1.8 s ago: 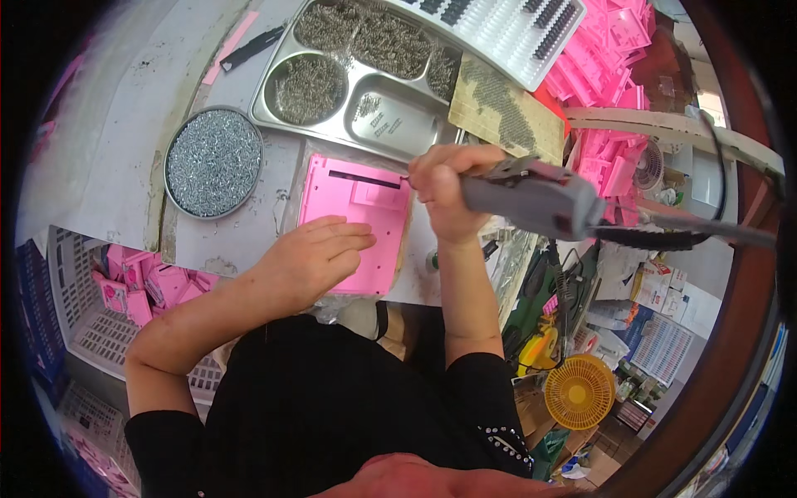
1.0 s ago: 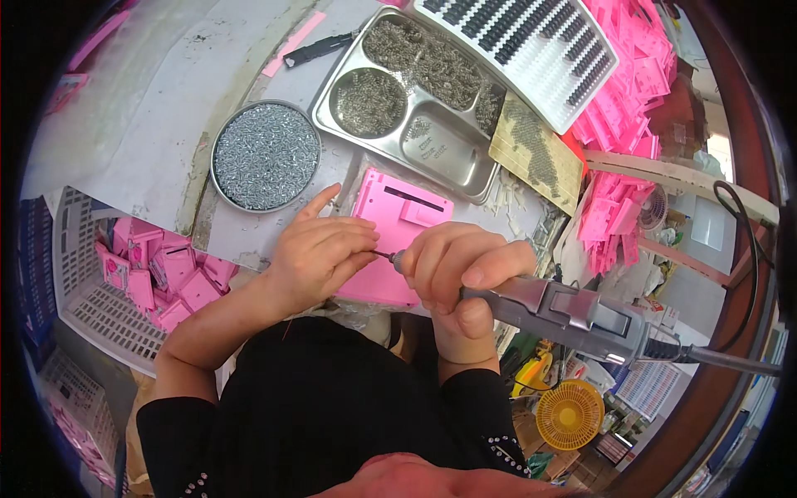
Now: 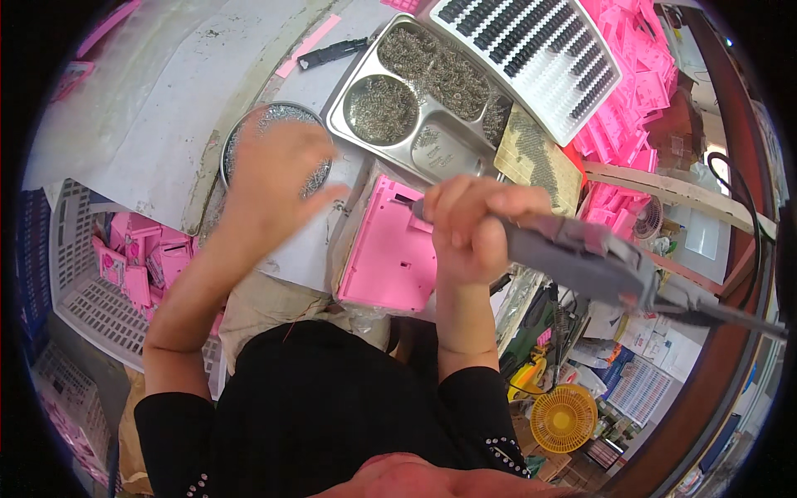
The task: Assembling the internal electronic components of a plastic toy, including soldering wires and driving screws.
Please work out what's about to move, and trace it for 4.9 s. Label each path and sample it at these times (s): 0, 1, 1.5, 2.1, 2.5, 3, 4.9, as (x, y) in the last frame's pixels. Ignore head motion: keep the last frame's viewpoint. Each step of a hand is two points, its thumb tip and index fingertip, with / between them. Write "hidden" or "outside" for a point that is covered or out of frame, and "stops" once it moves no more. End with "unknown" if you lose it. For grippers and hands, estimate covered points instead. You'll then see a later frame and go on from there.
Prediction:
grey electric screwdriver: (554, 251) (501, 233) (524, 287) (450, 318) (504, 329) (489, 363) (515, 253)
left hand: (334, 180)/(329, 161) (335, 220)/(336, 215) (352, 242)/(356, 236) (300, 176)/(298, 171) (335, 245)/(329, 240) (336, 287)/(353, 281) (392, 263)/(417, 250)
right hand: (487, 230)/(498, 198) (404, 199)/(428, 193) (437, 292)/(449, 242) (349, 292)/(366, 287) (413, 340)/(426, 296) (400, 369)/(412, 333) (486, 249)/(505, 243)

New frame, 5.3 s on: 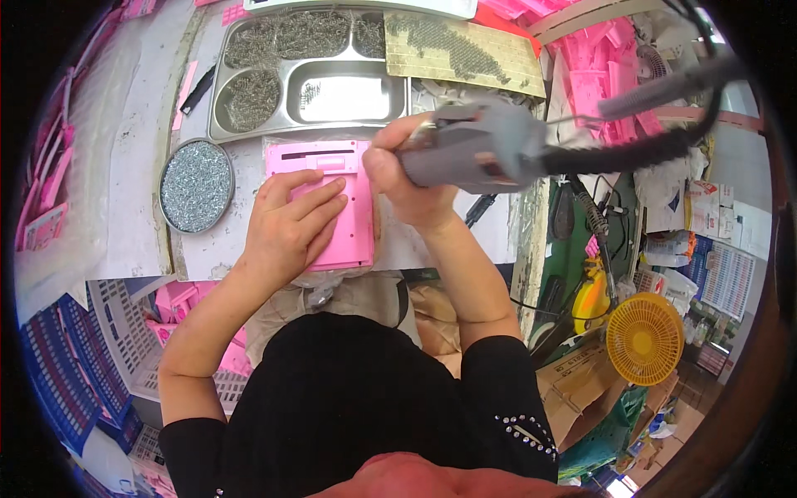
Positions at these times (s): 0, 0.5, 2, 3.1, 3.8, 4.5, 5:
grey electric screwdriver: (463, 149) (489, 234) (527, 109) outside stops
open pink toy housing with circuit board: hidden hidden hidden (319, 224) (329, 212) (274, 223) (366, 249)
left hand: (327, 223)/(341, 199) (339, 228)/(352, 206) (58, 188)/(53, 191) (243, 235)/(252, 221) (273, 239)/(253, 194) (241, 263)/(248, 223) (317, 271)/(326, 224)
right hand: (364, 152)/(378, 139) (385, 239)/(395, 205) (460, 123)/(480, 84) (363, 173)/(342, 163) (378, 184)/(382, 153) (316, 233)/(306, 208) (405, 285)/(399, 245)

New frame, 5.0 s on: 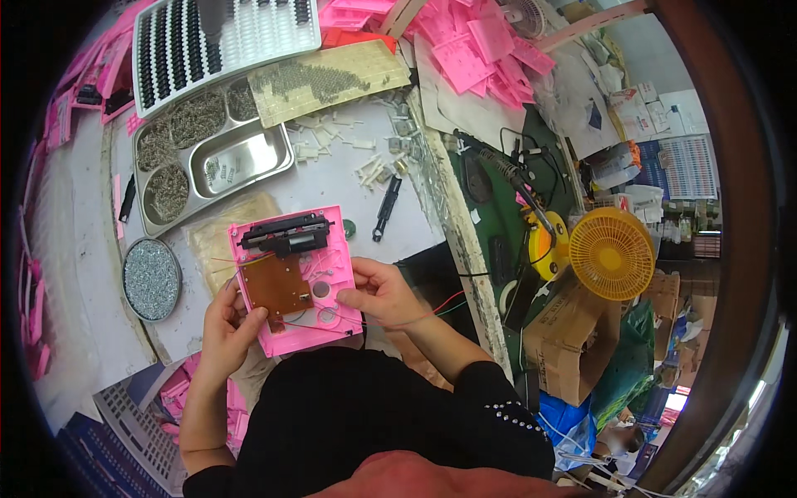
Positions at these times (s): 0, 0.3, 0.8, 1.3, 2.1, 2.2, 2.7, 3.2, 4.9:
open pink toy housing with circuit board: (296, 279) (271, 278) (258, 277) (197, 281) (212, 304) (234, 297) (263, 290) (242, 297) (612, 349)
left hand: (263, 312)/(258, 271) (253, 311)/(237, 272) (245, 309)/(230, 275) (186, 322)/(168, 297) (202, 343)/(181, 310) (216, 338)/(195, 302) (233, 327)/(212, 288) (233, 334)/(210, 288) (257, 297)/(270, 277)
right hand: (340, 296)/(324, 265) (317, 301)/(300, 259) (317, 304)/(305, 256) (299, 328)/(278, 283) (284, 324)/(265, 283) (278, 330)/(259, 299) (301, 326)/(280, 297) (296, 325)/(276, 289) (607, 364)/(606, 357)

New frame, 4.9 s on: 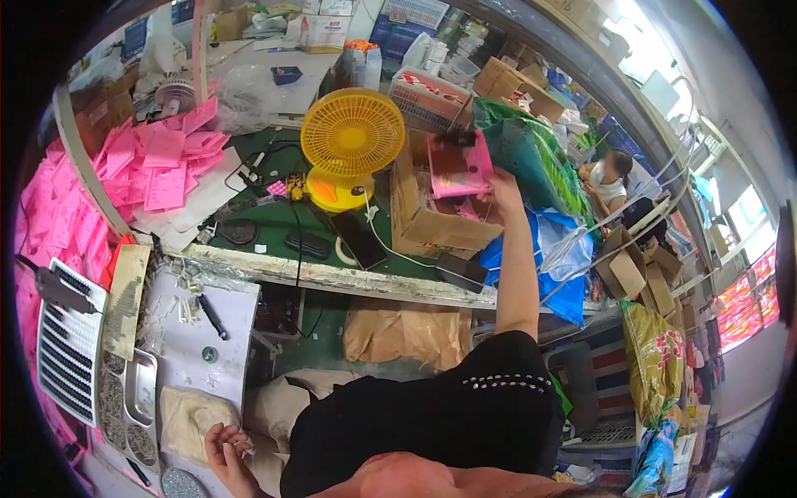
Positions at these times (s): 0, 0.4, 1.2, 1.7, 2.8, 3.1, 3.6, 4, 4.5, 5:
open pink toy housing with circuit board: (460, 164) (452, 198) hidden hidden hidden (445, 199) stops
left hand: (221, 440)/(216, 423) (220, 473)/(214, 466) unknown
right hand: (483, 174)/(477, 172) (451, 173)/(460, 166) (168, 416)/(194, 411) (181, 411)/(182, 431) (213, 464)/(175, 463) (212, 412)/(186, 409) (203, 410)/(195, 410) (202, 409)/(198, 406) (202, 411)/(193, 407) (285, 413)/(276, 409)

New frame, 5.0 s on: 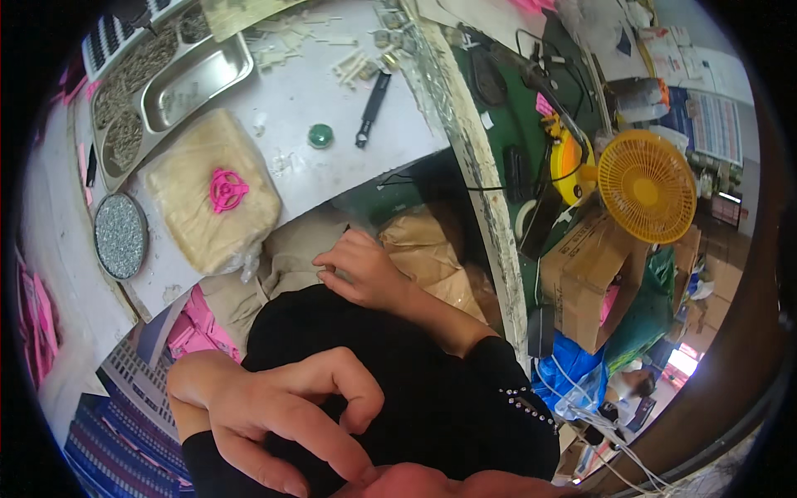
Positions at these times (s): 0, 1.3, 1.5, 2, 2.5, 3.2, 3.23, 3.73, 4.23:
open pink toy housing with circuit board: (608, 303) (608, 303) (608, 303) (599, 292) (647, 305) (214, 195) (214, 195) (213, 196) (206, 192)
left hand: outside/(352, 486) (81, 289)/(68, 289) (77, 285)/(66, 286) (80, 252)/(65, 257) (91, 271)/(84, 261) (189, 239)/(164, 206) (188, 238)/(164, 205) (192, 240)/(176, 208) (177, 256)/(168, 231)
right hand: (322, 275)/(320, 265) (306, 267)/(306, 260) (395, 261)/(386, 248) (616, 294)/(617, 302) (654, 323)/(655, 311) (248, 164)/(234, 141) (249, 165)/(234, 143) (251, 175)/(233, 160) (624, 88)/(620, 76)

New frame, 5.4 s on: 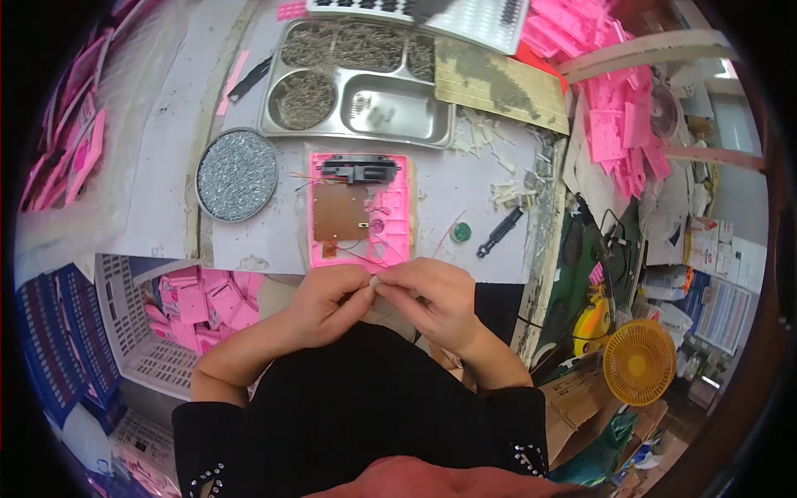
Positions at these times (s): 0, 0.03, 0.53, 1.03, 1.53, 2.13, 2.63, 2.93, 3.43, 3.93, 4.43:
grey electric screwdriver: (430, 7) (430, 7) (430, 7) (430, 7) (461, 22) (503, 45) (558, 299) (549, 297) (559, 295) (556, 286) (498, 257)
small white plastic gear: (375, 283) (371, 282) (384, 226) (379, 226) (374, 226) (374, 226) (374, 226) (374, 226) hidden hidden hidden
left hand: (376, 295)/(370, 297) (369, 293)/(363, 296) (328, 271)/(328, 267) (273, 242)/(272, 242) (243, 181)/(238, 176) (291, 229)/(276, 231) (379, 267)/(378, 259) (378, 271)/(378, 259) (363, 258)/(372, 233) (361, 260)/(371, 235) (353, 261)/(369, 238)
right hand: (384, 289)/(385, 276) (376, 287)/(377, 273) (393, 227)/(397, 221) (385, 225)/(388, 217) (405, 211)/(418, 200) (458, 66)/(453, 18) (439, 296)/(453, 253) (427, 293)/(442, 248) (480, 266)/(489, 229) (464, 259)/(473, 218) (392, 232)/(411, 204)

